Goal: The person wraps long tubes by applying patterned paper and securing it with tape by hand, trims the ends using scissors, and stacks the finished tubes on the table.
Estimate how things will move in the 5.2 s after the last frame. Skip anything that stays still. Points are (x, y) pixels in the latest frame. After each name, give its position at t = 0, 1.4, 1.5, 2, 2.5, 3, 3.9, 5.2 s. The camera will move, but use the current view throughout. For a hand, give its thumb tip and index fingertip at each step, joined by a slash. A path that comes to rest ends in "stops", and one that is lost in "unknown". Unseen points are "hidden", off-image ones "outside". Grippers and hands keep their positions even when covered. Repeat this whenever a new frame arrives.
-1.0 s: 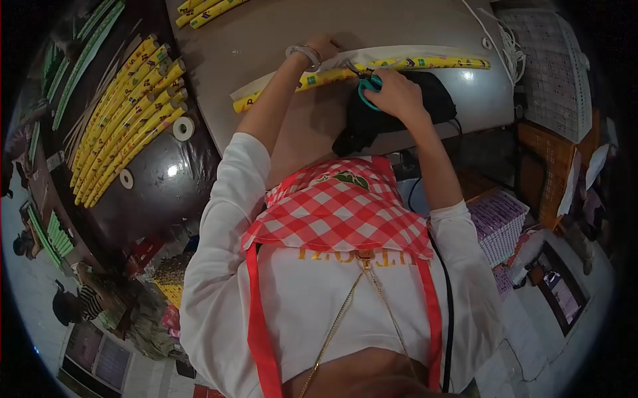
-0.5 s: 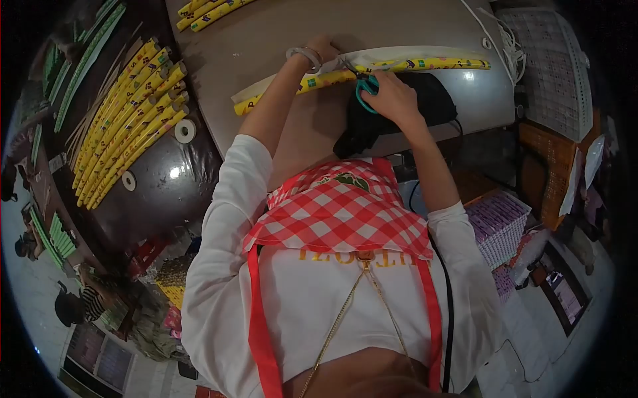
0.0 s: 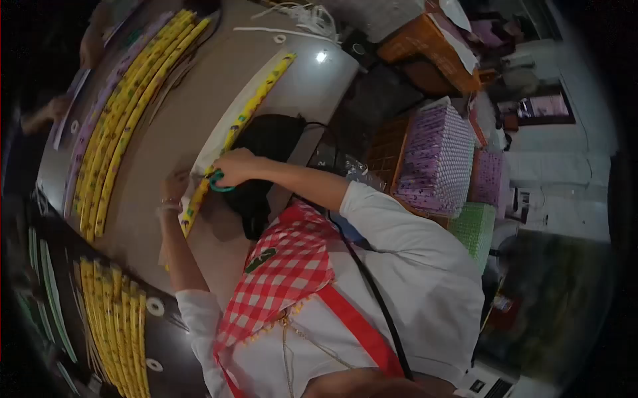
teal-handled scissors: (214, 179) (319, 81) stops
long tube in yellow patterned paper with a loose white flap: (223, 152) (223, 152) (223, 152) (223, 152) (222, 128) (218, 129) (212, 167) (219, 153)
left hand: (186, 175)/(188, 169) (182, 175)/(177, 168) (181, 174)/(176, 168) (180, 175)/(171, 171) (177, 175)/(171, 168) (180, 175)/(174, 170) (190, 233)/(179, 227) (186, 237)/(178, 228)
right hand: (220, 185)/(224, 173) (314, 85)/(319, 85) (317, 100)/(319, 95) (222, 162)/(217, 157) (198, 176)/(196, 178) (198, 176)/(195, 172) (213, 175)/(203, 173) (316, 34)/(323, 31)

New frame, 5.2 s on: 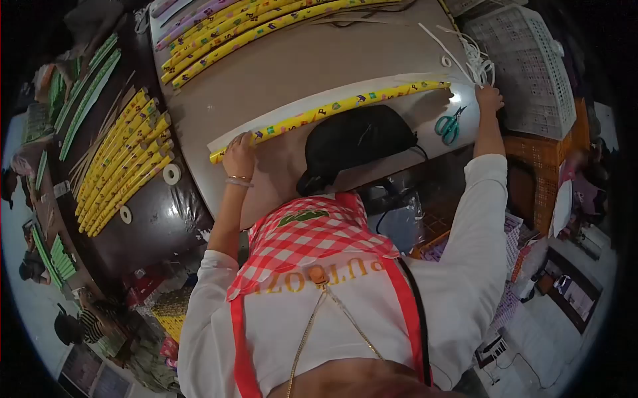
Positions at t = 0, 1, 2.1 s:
long tube in yellow patterned paper with a loose white flap: (334, 106) (320, 113) (320, 113)
left hand: (249, 145)/(249, 133) (257, 96)/(258, 88) (241, 51)/(240, 49)
right hand: (476, 85)/(483, 87) (387, 144)/(388, 136) (334, 155)/(335, 143)

